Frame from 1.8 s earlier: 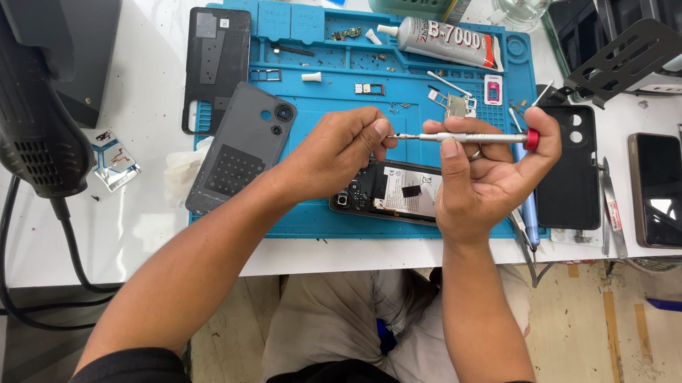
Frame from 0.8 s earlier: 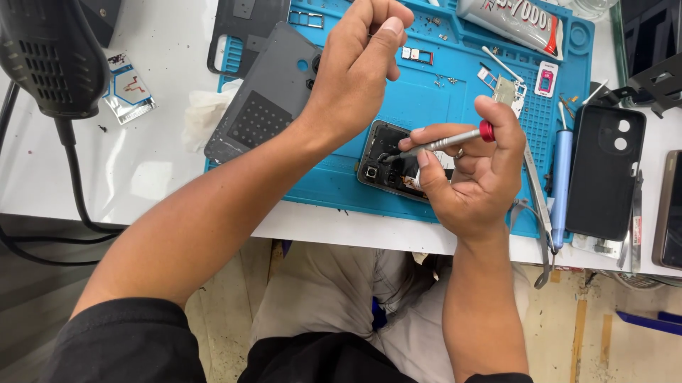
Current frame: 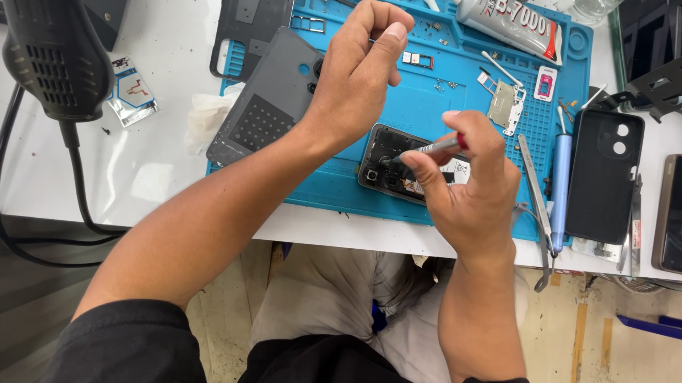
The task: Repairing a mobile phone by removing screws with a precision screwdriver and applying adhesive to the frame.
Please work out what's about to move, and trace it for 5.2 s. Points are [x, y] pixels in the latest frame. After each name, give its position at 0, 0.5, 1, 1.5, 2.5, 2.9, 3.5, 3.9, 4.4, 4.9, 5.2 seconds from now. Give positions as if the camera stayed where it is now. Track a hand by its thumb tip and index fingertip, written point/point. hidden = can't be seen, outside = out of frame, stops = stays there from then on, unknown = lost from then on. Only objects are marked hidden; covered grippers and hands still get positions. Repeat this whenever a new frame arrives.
silver precision screwdriver with red cap: [432, 149] [429, 150] [438, 145] [429, 147] [548, 129] [551, 130] [563, 133] [561, 132] [552, 135] [458, 151] [428, 152]
left hand: [396, 31]/[409, 36] [398, 32]/[411, 36] [400, 34]/[413, 37] [402, 35]/[413, 38] [455, 128]/[444, 137] [454, 123]/[444, 138] [447, 109]/[437, 136] [449, 110]/[440, 138] [445, 113]/[433, 136] [406, 39]/[414, 62] [397, 31]/[399, 50]
right hand: [407, 158]/[446, 124] [417, 157]/[446, 117] [412, 149]/[455, 114] [412, 155]/[448, 113] [528, 127]/[607, 99] [530, 128]/[611, 103] [554, 132]/[646, 111] [549, 131]/[637, 111] [538, 132]/[623, 112] [445, 156]/[504, 118] [415, 159]/[459, 123]

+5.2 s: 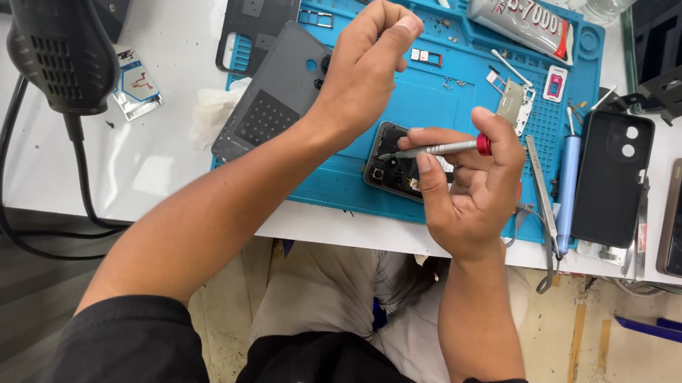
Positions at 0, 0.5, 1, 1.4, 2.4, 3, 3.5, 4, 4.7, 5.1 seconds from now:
silver precision screwdriver with red cap: [439, 149] [433, 147] [412, 153] [411, 139] [430, 137] [427, 141] [426, 143] [417, 145] [415, 146] [421, 143]
left hand: [411, 24]/[411, 44] [413, 24]/[415, 42] [414, 26]/[413, 46] [405, 22]/[407, 37] [414, 22]/[421, 33] [421, 27]/[427, 35] [419, 32]/[432, 37] [420, 31]/[434, 38] [419, 30]/[429, 29] [423, 31]/[433, 29]
right hand: [425, 156]/[473, 120] [419, 157]/[461, 118] [408, 162]/[430, 126] [391, 154]/[429, 110] [418, 148]/[453, 99] [416, 150]/[440, 110] [408, 152]/[429, 110] [404, 152]/[416, 111] [401, 154]/[415, 116] [402, 152]/[419, 112]

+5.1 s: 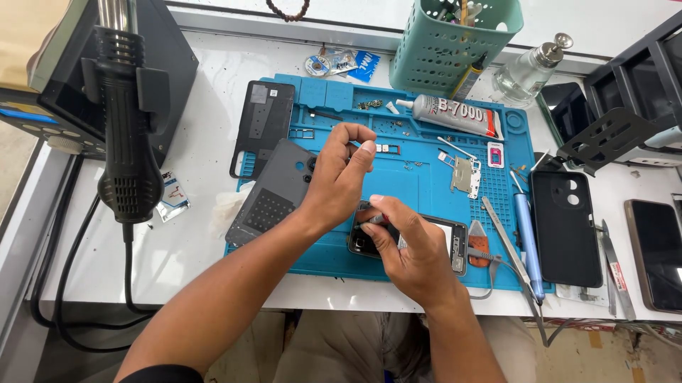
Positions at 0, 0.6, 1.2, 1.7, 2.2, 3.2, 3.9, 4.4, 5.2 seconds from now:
silver precision screwdriver with red cap: [376, 218] [376, 219] [376, 220] [378, 221] [390, 215] hidden hidden hidden hidden
left hand: [367, 143]/[375, 139] [368, 146]/[376, 140] [369, 151]/[375, 145] [374, 154]/[379, 145] [379, 158]/[383, 148] [400, 192]/[392, 192] [395, 181]/[388, 183] [407, 233]/[398, 200] [410, 244]/[394, 211]
right hand: [366, 226]/[369, 197] [367, 225]/[370, 197] [370, 224]/[376, 195] [364, 223]/[372, 194] [390, 213]/[394, 186] outside [520, 174]/[516, 162] [577, 312]/[573, 292] [576, 354]/[570, 332]

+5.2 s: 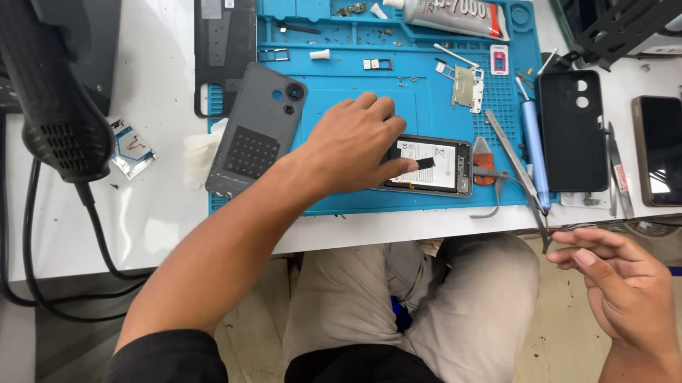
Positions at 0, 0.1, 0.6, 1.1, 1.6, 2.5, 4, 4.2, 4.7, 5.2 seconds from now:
B-7000 glue tube: [455, 14] [455, 14] [455, 14] [437, 10] [451, 8] [532, 23] [646, 89] [641, 121] [524, 114] [454, 98]
white glue tube cap: [392, 2] [392, 2] [392, 2] [392, 2] [400, 2] [396, 76] [390, 93] [380, 66] hidden hidden
left hand: [415, 167]/[393, 134] [414, 164]/[394, 133] [414, 147]/[389, 134] [409, 136]/[387, 125] [400, 111]/[383, 95] [397, 71]/[406, 92] [396, 80]/[378, 133] [368, 56]/[367, 108] [356, 57]/[356, 89] [350, 53]/[347, 87]
right hand: [584, 254]/[578, 236] [581, 258]/[576, 238] [592, 254]/[588, 234] [444, 32]/outside [447, 25]/outside [456, 125]/[457, 138] [645, 109]/[643, 100] [615, 116]/[620, 100] [477, 116]/[491, 102] [403, 108]/[418, 101]

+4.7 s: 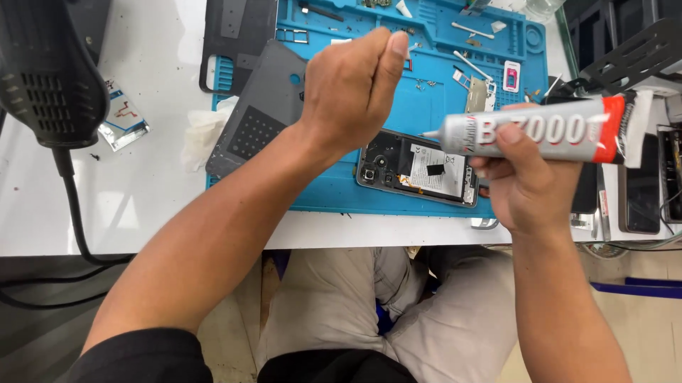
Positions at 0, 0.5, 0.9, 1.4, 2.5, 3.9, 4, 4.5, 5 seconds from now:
B-7000 glue tube: [538, 132] [471, 107] [468, 109] [471, 107] [488, 115] [534, 131] [538, 132] [557, 138] [572, 143]
right hand: [503, 127]/[515, 116] [428, 110]/[442, 105] [425, 110]/[436, 105] [425, 110]/[439, 106] [443, 114]/[454, 117] [491, 129]/[496, 133] [494, 129]/[499, 136] [512, 134]/[513, 142] [526, 137]/[531, 146]

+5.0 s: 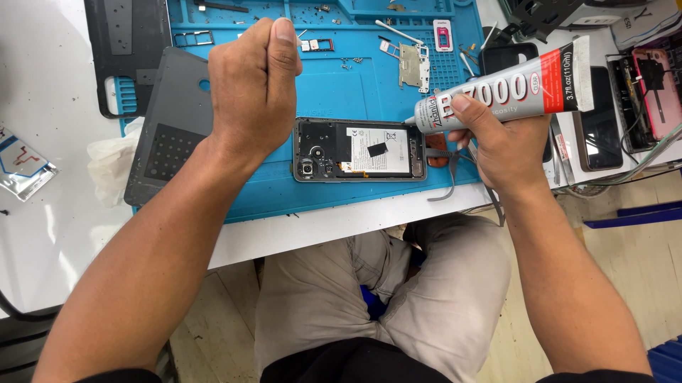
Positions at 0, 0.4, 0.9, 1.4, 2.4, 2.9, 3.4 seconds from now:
B-7000 glue tube: [503, 93] [518, 96] [527, 104] [531, 117] [534, 146] [538, 145] [403, 89]
left hand: [285, 35]/[297, 68] [287, 37]/[298, 68] [295, 39]/[295, 84] [297, 44]/[290, 85] [292, 37]/[285, 80] [287, 38]/[273, 82] [267, 27]/[262, 59]
right hand: [457, 96]/[465, 104] [473, 97]/[482, 104] [481, 104]/[493, 111] [482, 116]/[494, 125] [485, 147]/[498, 141] [493, 148]/[502, 138] [356, 100]/[373, 91]

